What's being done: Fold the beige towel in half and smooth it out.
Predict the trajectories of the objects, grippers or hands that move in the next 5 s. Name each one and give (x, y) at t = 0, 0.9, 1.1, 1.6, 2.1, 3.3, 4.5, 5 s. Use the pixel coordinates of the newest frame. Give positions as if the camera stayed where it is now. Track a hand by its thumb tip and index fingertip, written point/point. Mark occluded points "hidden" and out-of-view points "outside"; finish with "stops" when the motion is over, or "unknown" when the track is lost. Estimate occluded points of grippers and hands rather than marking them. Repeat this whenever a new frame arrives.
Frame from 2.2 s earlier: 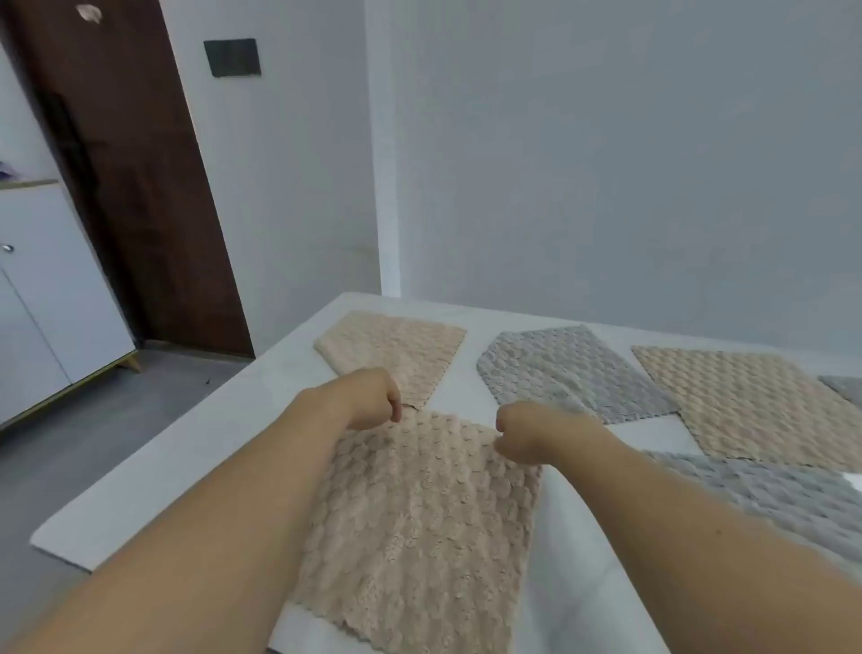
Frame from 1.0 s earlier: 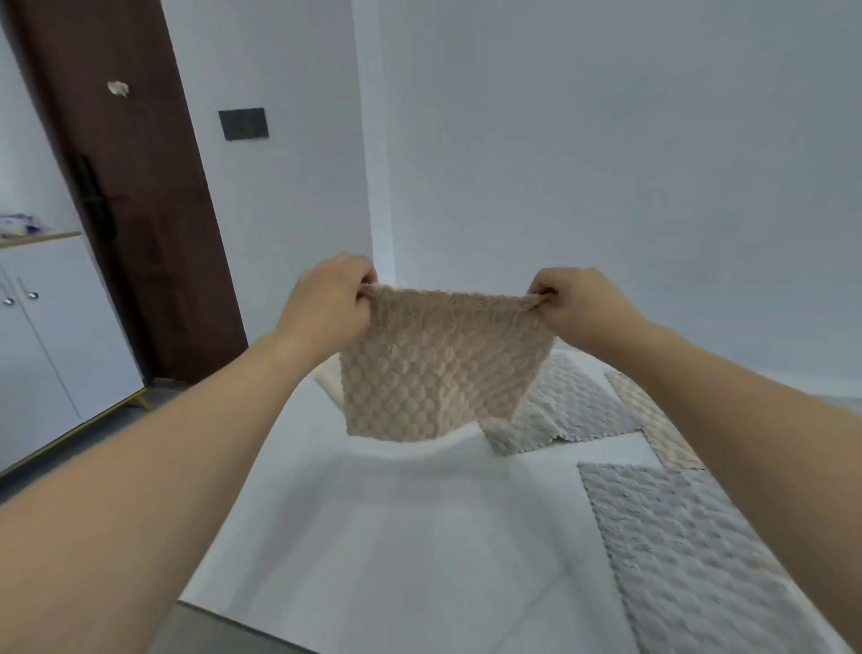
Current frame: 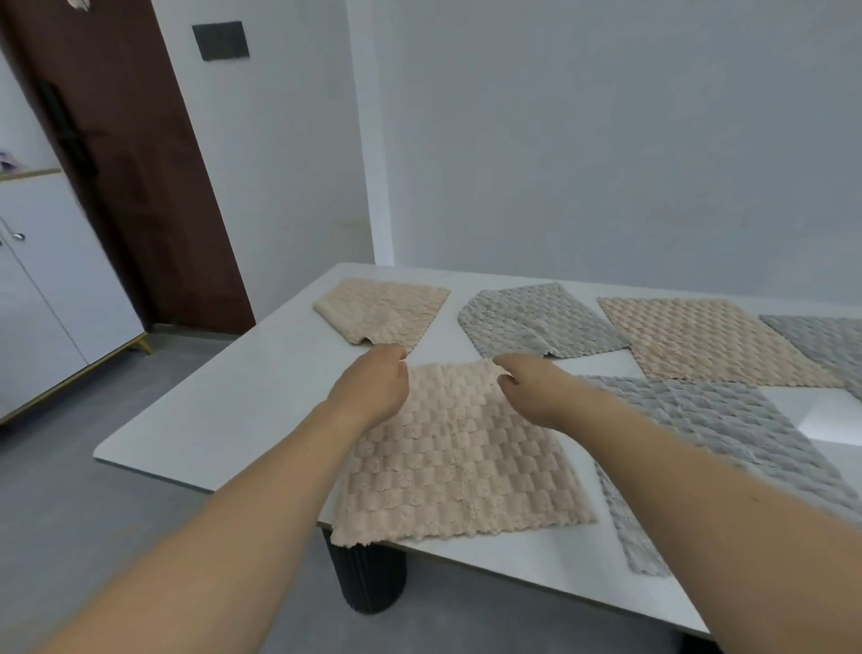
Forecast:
left hand: (399, 357)/(407, 359) (442, 368)/(438, 350) (442, 372)/(436, 350) (394, 375)/(384, 356) (435, 392)/(426, 364) (408, 429)/(397, 396) (420, 481)/(417, 430) (436, 371)/(435, 352)
right hand: (505, 370)/(496, 354) (463, 373)/(462, 352) (472, 373)/(475, 351) (496, 374)/(501, 351) (462, 391)/(467, 366) (498, 430)/(505, 398) (476, 460)/(478, 415) (459, 378)/(462, 352)

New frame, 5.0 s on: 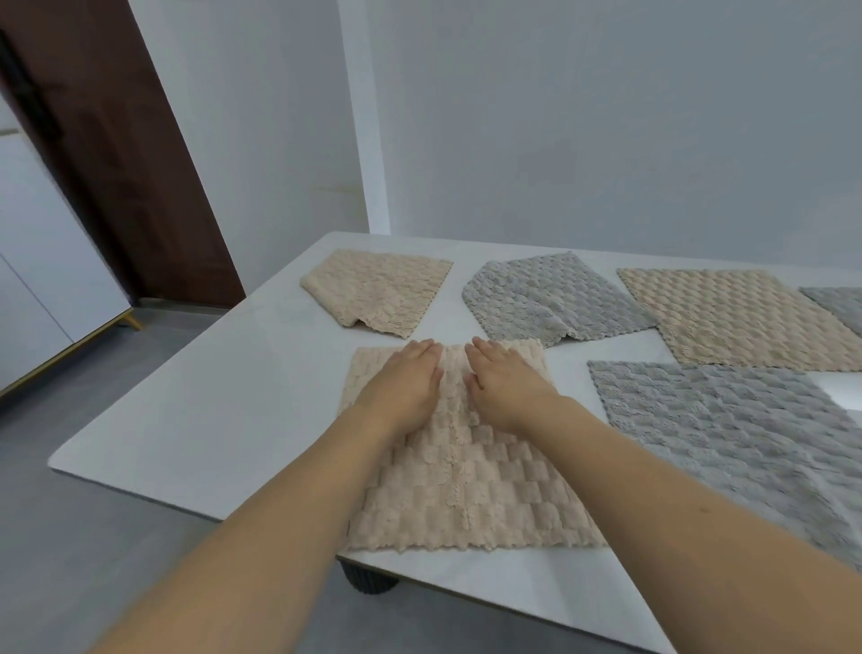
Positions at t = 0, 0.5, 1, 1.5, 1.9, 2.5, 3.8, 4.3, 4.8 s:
left hand: (440, 362)/(438, 337) (433, 370)/(427, 342) (423, 380)/(412, 351) (412, 408)/(390, 375) (388, 450)/(371, 406) (432, 371)/(426, 343) (430, 413)/(420, 374) (450, 464)/(436, 411) (401, 547)/(412, 497)
right hand: (467, 369)/(469, 337) (479, 374)/(483, 345) (470, 388)/(481, 356) (516, 410)/(532, 372) (527, 455)/(540, 411) (464, 376)/(467, 348) (478, 410)/(482, 375) (484, 459)/(486, 409) (471, 541)/(499, 491)

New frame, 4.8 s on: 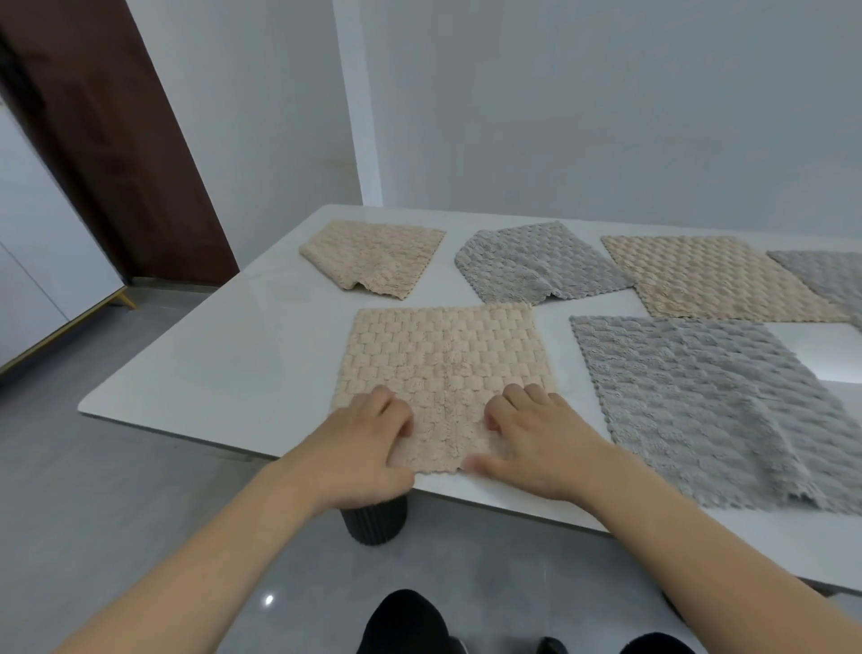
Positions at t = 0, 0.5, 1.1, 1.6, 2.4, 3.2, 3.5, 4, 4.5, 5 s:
beige textured towel: (447, 383) (453, 401) (457, 367) (457, 366) (456, 359) (456, 359) (456, 359) (456, 359) (456, 359) (442, 373)
left hand: (404, 463)/(412, 425) (370, 437)/(367, 442) (393, 317)/(390, 324) (396, 314)/(387, 319) (448, 345)/(442, 318) (447, 349)/(437, 320) (440, 348)/(432, 320) (449, 347)/(444, 318) (392, 341)/(384, 318) (446, 405)/(425, 412)
right hand: (464, 452)/(487, 419) (515, 461)/(521, 466) (536, 322)/(546, 335) (534, 328)/(530, 331) (474, 341)/(482, 316) (479, 348)/(490, 324) (489, 350)/(502, 324) (480, 342)/(492, 314) (520, 347)/(538, 323) (503, 351)/(512, 346)

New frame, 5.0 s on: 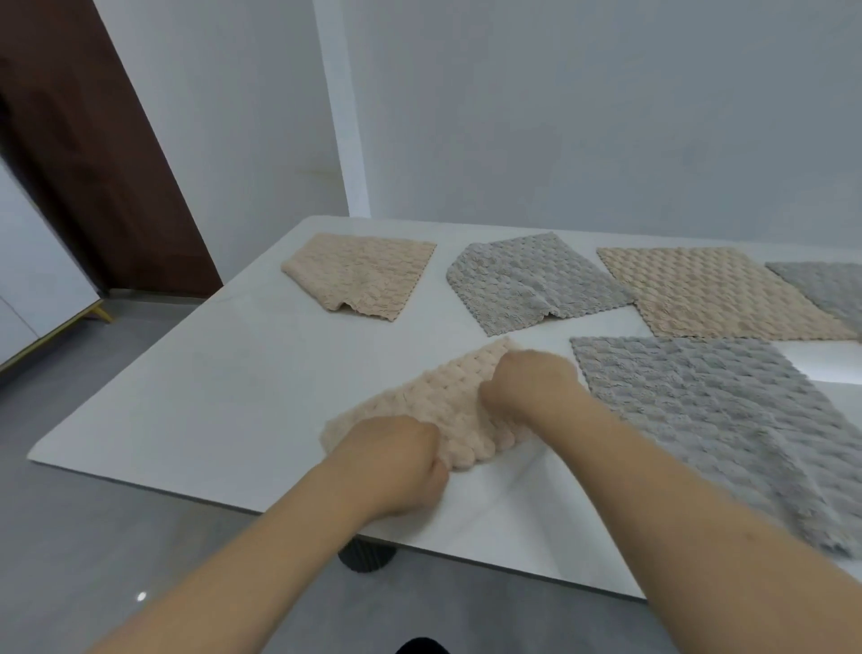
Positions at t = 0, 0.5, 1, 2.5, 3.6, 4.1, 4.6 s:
beige textured towel: (438, 407) (451, 415) (439, 428) (463, 395) (468, 389) (472, 384) (466, 380)
left hand: (444, 446)/(420, 454) (364, 427)/(367, 427) (336, 507)/(373, 479) (459, 342)/(430, 349) (433, 384)/(408, 402) (496, 408)/(467, 411) (507, 413)/(475, 388)
right hand: (502, 381)/(512, 373) (435, 446)/(441, 439) (438, 520)/(435, 520) (472, 338)/(487, 338) (473, 340)/(487, 350) stops

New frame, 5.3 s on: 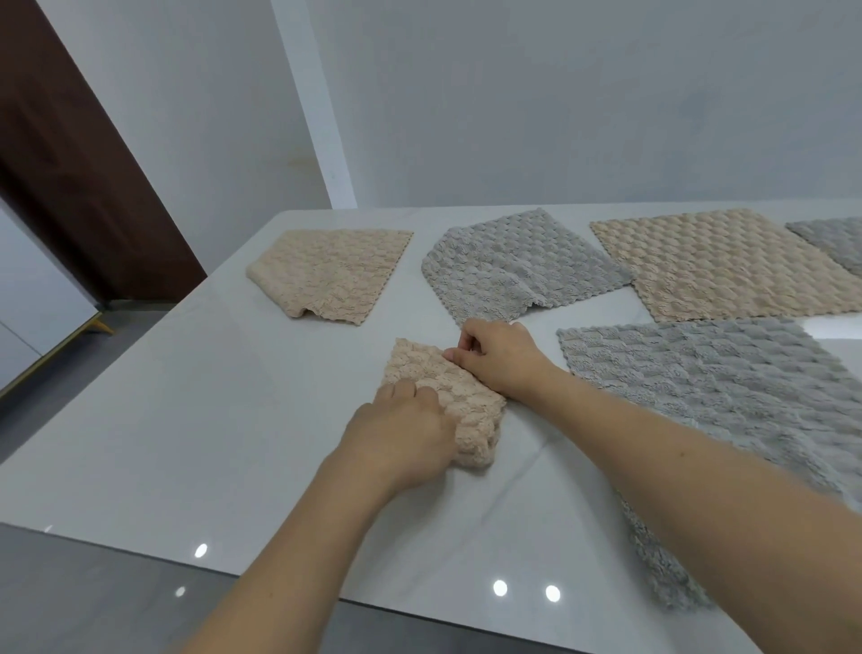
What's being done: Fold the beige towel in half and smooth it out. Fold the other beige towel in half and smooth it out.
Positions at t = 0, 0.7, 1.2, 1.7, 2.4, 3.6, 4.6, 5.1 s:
beige textured towel: (446, 401) (443, 398) (454, 407) (449, 409) (360, 449) (347, 456) stops
beige textured towel: (330, 271) (330, 271) (330, 271) (330, 271) (330, 271) (330, 271) (310, 249) (273, 230)
left hand: (440, 406)/(428, 403) (502, 456)/(439, 418) (440, 380)/(433, 345) (398, 369)/(365, 374) (275, 422)/(279, 443) (249, 375)/(247, 351) (233, 243)/(245, 244) (149, 109)/(161, 129)
right hand: (444, 347)/(464, 351) (449, 338)/(463, 349) (474, 375)/(481, 343) (499, 355)/(509, 364) (385, 394)/(393, 399) (378, 367)/(387, 354) (353, 210)/(348, 219) (358, 73)/(354, 83)

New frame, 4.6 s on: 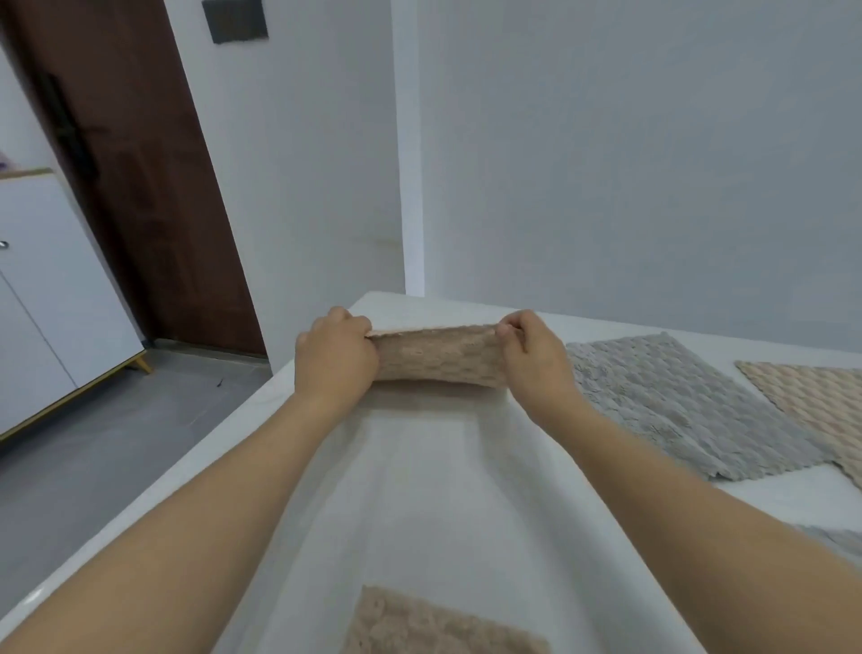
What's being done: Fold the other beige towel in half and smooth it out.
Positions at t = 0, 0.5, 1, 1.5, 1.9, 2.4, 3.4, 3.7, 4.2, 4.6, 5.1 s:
beige textured towel: (438, 356) (440, 349) (419, 432) (425, 408) stops
left hand: (354, 338)/(363, 339) (333, 200)/(336, 220) (344, 353)/(339, 364) (339, 336)/(335, 327) (409, 357)/(404, 339) (390, 357)/(379, 338) (414, 386)/(401, 359) (371, 388)/(357, 364) (412, 407)/(397, 375) (386, 413)/(373, 382) (411, 340)/(408, 327)
right hand: (506, 325)/(497, 334) (568, 190)/(557, 198) (489, 338)/(491, 346) (475, 327)/(481, 323) (431, 357)/(433, 338) (453, 353)/(457, 334) (445, 382)/(448, 358) (467, 380)/(469, 356) (445, 403)/(447, 376) (475, 402)/(480, 374) (448, 346)/(446, 335)

